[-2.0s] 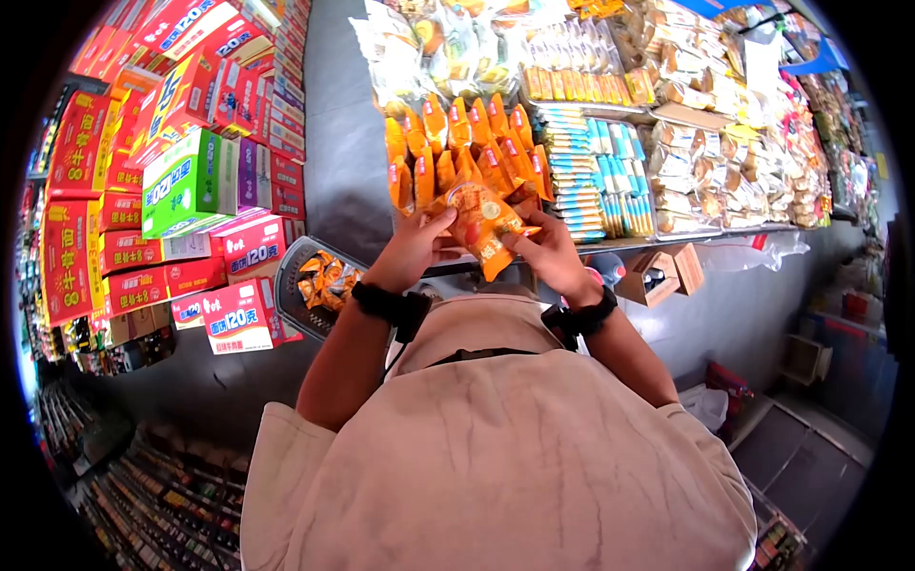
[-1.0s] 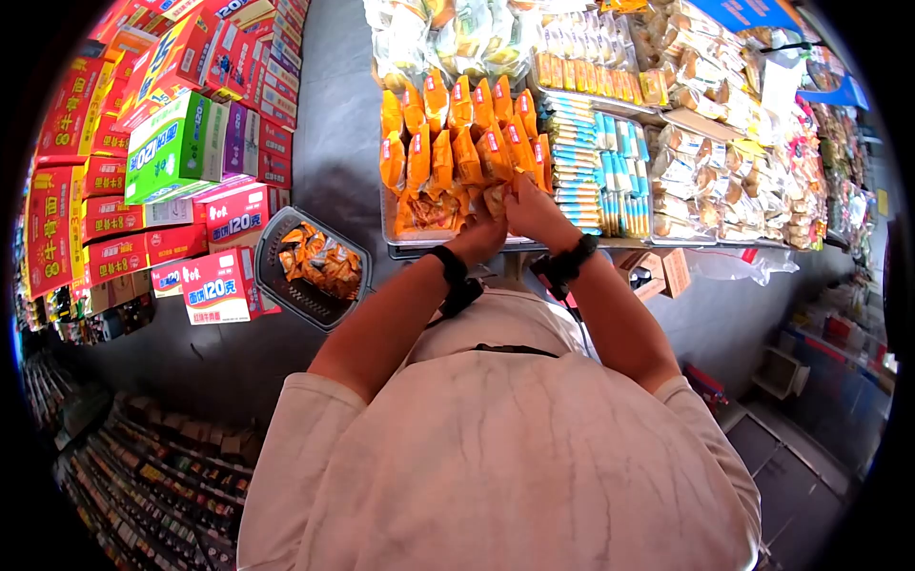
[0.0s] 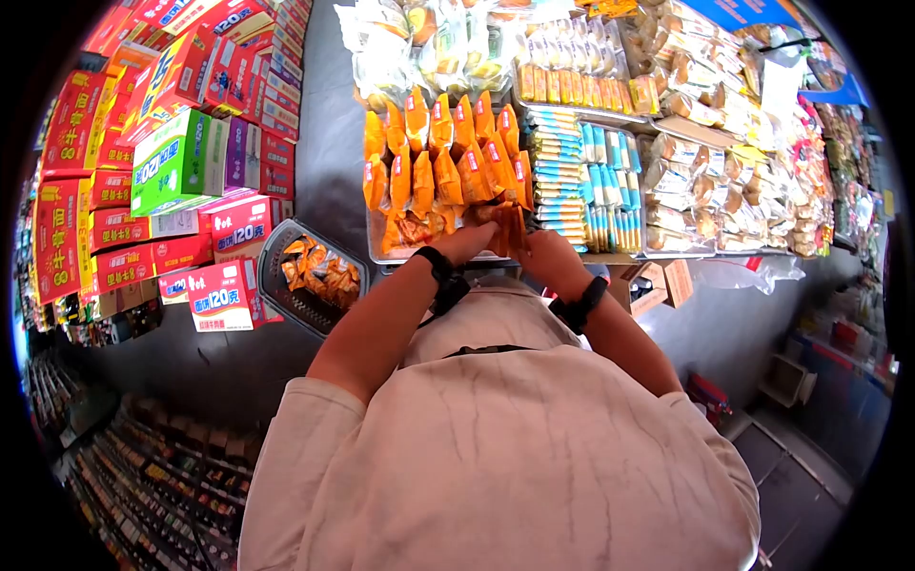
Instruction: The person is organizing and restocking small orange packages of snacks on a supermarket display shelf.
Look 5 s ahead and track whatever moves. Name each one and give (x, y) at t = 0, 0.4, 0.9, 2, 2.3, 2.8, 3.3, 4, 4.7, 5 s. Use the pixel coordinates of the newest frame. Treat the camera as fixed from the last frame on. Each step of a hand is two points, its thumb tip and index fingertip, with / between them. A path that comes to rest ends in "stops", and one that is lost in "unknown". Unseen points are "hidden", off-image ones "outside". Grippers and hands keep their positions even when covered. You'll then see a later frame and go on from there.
orange snack packet: hidden hidden hidden (302, 242) (303, 250) (300, 270) (253, 347) (432, 361) (421, 235) (322, 251)
orange snack packet: hidden hidden hidden (294, 281) (310, 283) (259, 301) (209, 389) (389, 401) (361, 259) (282, 272)
left hand: (503, 225)/(506, 227) (457, 226)/(465, 222) (306, 348)/(311, 350) (294, 274)/(300, 278) (309, 280)/(312, 276) (260, 312)/(262, 312) (191, 380)/(198, 373) (383, 371)/(375, 358) (323, 267)/(351, 252) (290, 273)/(326, 253)
right hand: (516, 247)/(530, 251) (482, 298)/(515, 301) (359, 332)/(358, 326) (299, 254)/(298, 236) (297, 253)/(304, 251) (286, 276)/(293, 275) (224, 338)/(223, 338) (410, 330)/(411, 335) (444, 236)/(421, 234) (321, 246)/(317, 248)

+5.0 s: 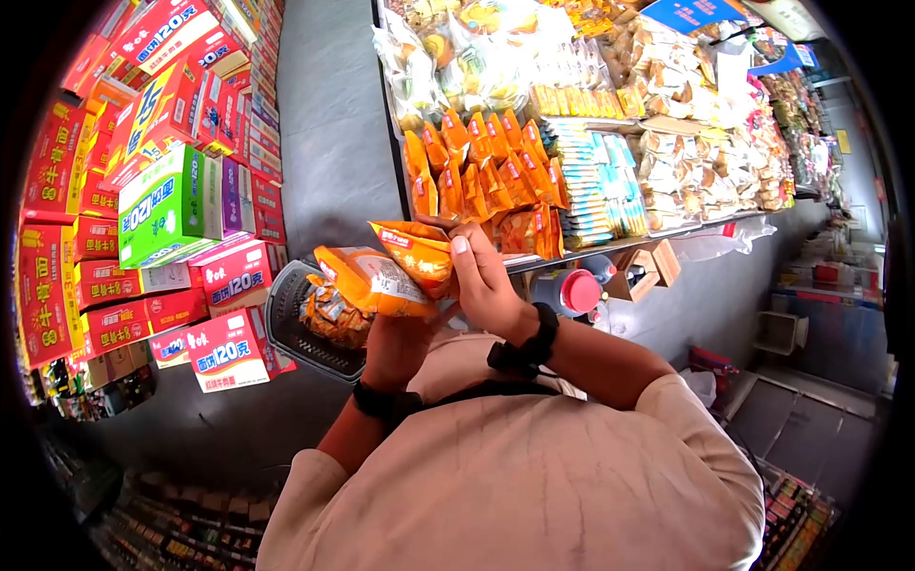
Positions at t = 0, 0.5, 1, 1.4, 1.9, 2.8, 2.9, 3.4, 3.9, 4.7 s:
orange snack packet: (419, 254) (498, 245) (506, 236) (501, 240) (500, 232) (512, 240) (511, 243) (511, 240) (505, 229) (508, 231)
orange snack packet: (375, 281) (453, 249) (461, 265) (444, 257) (455, 254) (464, 251) (468, 253) (459, 239) (460, 242) (469, 244)
left hand: (389, 279)/(421, 257) (462, 248)/(470, 235) (464, 231)/(468, 226) (447, 217)/(450, 223) (488, 245)/(483, 237) (492, 218)/(490, 222) (499, 215)/(496, 218) (522, 251)/(513, 229) (515, 226)/(500, 222) (513, 225)/(503, 218)
right hand: (456, 235)/(443, 240) (507, 260)/(507, 229) (522, 240)/(529, 220) (523, 242)/(521, 233) (516, 240)/(514, 230) (527, 234)/(522, 229) (563, 241)/(556, 231) (554, 250)/(560, 236) (560, 253)/(554, 241) (570, 239)/(568, 227)

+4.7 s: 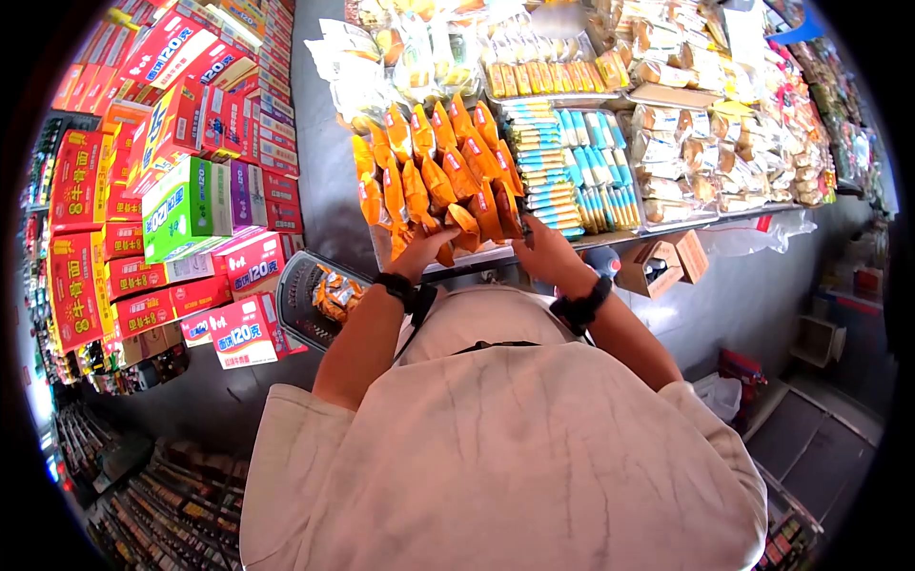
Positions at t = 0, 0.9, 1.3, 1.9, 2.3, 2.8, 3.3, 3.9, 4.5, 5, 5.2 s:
orange snack packet: hidden hidden hidden hidden hidden hidden (339, 282) (284, 309) (216, 375) (370, 373) (387, 386)
orange snack packet: hidden hidden hidden hidden hidden hidden (336, 305) (288, 331) (220, 390) (337, 385) (374, 387)
left hand: (455, 222)/(453, 214) (466, 221)/(450, 207) (409, 267)/(416, 256) (282, 391)/(293, 381) (293, 390)/(302, 380) (324, 312)/(328, 314) (338, 303)/(334, 312) (274, 330)/(286, 316) (203, 387)/(212, 367) (315, 386)/(335, 360) (361, 388)/(374, 349)
right hand: (518, 237)/(523, 222) (496, 294)/(495, 296) (468, 321)/(469, 317) (323, 372)/(324, 366) (337, 341)/(342, 339) (331, 296)/(334, 294) (347, 298)/(338, 286) (272, 301)/(280, 307) (213, 386)/(209, 362) (339, 361)/(334, 348) (376, 411)/(355, 364)

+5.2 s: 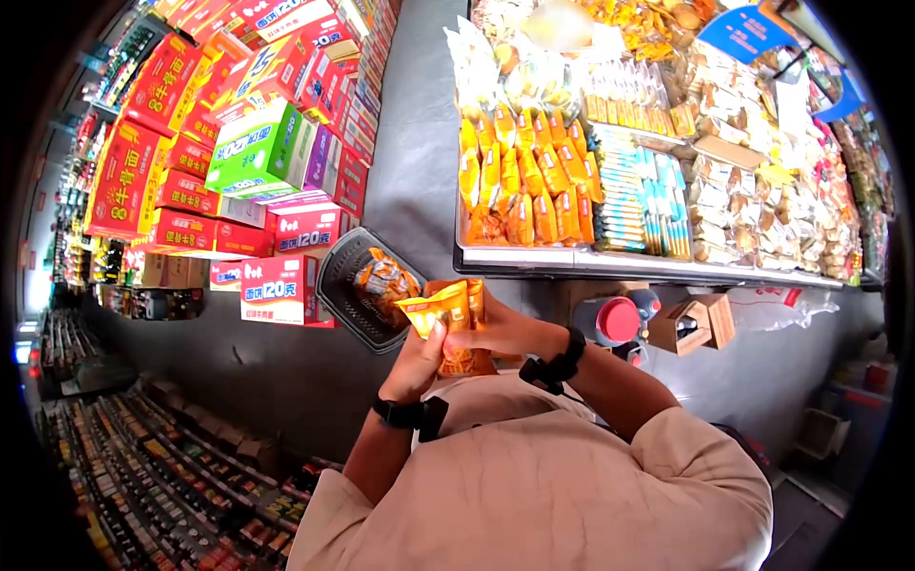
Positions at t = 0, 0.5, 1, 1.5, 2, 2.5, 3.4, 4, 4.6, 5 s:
orange snack packet: (466, 314) (482, 286) (509, 210) (497, 206) (506, 234) (514, 235) (510, 220) (513, 222) (517, 230) (500, 226)
orange snack packet: (440, 325) (462, 289) (488, 212) (477, 202) (481, 216) (489, 242) (480, 216) (484, 210) (486, 221) (483, 219)
left hand: (433, 317)/(448, 293) (460, 277)/(465, 256) (489, 225)/(492, 187) (460, 182)/(489, 191) (476, 186)/(499, 193) (480, 201)/(497, 208) (498, 222)/(500, 207) (491, 197)/(494, 211) (501, 204)/(483, 202) (476, 207)/(482, 211)
right hand: (450, 333)/(438, 289) (465, 285)/(446, 244) (475, 222)/(499, 191) (465, 213)/(502, 185) (493, 237)/(521, 207) (507, 214)/(517, 219) (504, 202)/(520, 207) (497, 204)/(511, 203) (523, 204)/(530, 208) (557, 253)/(561, 252)

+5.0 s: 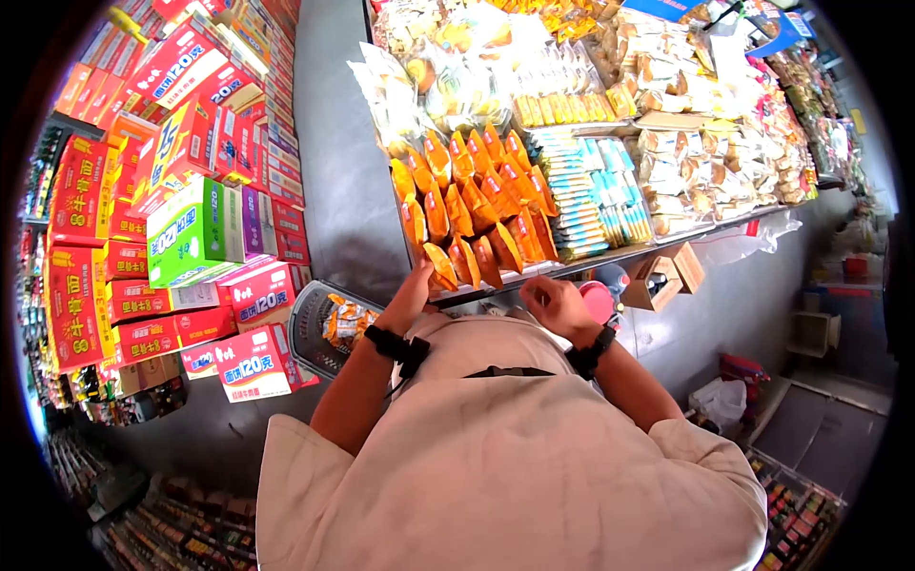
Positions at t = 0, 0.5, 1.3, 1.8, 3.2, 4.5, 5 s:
orange snack packet: (440, 266) (419, 265) (468, 244) stops
orange snack packet: hidden hidden hidden hidden (332, 361) (423, 272) (427, 264)
left hand: (432, 258)/(437, 255) (444, 253)/(443, 249) (302, 403)/(310, 394) (330, 408)/(335, 405) (319, 371)/(328, 367) (414, 265)/(413, 250) (417, 261)/(421, 263)
right hand: (527, 290)/(530, 286) (543, 326)/(541, 322) (415, 402)/(411, 399) (366, 382)/(368, 380) (321, 346)/(330, 348) (409, 267)/(432, 261) (405, 255)/(421, 249)

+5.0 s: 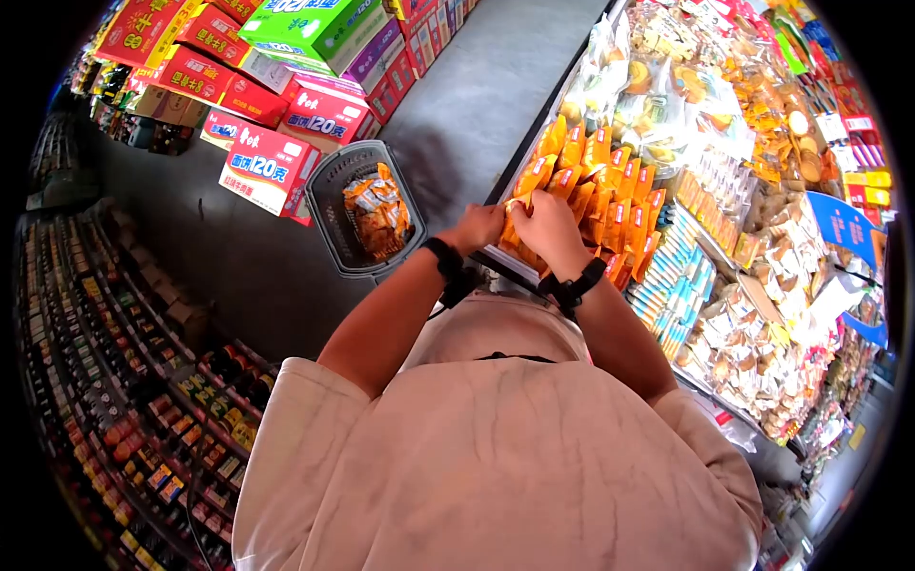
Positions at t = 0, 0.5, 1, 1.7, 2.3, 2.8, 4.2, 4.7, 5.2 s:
left hand: (504, 212)/(504, 216) (506, 212)/(501, 243) (518, 202)/(520, 211) (495, 257)/(510, 204) (496, 249)/(509, 204) (497, 252)/(507, 206) (514, 239)/(513, 195) (496, 253)/(502, 203) (557, 276)/(581, 240)
right hand: (514, 203)/(528, 210) (503, 224)/(519, 220) (523, 195)/(542, 201) (495, 252)/(510, 201) (500, 238)/(500, 215) (503, 233)/(502, 207) (547, 269)/(568, 234) (546, 308)/(563, 272) (548, 304)/(562, 268)

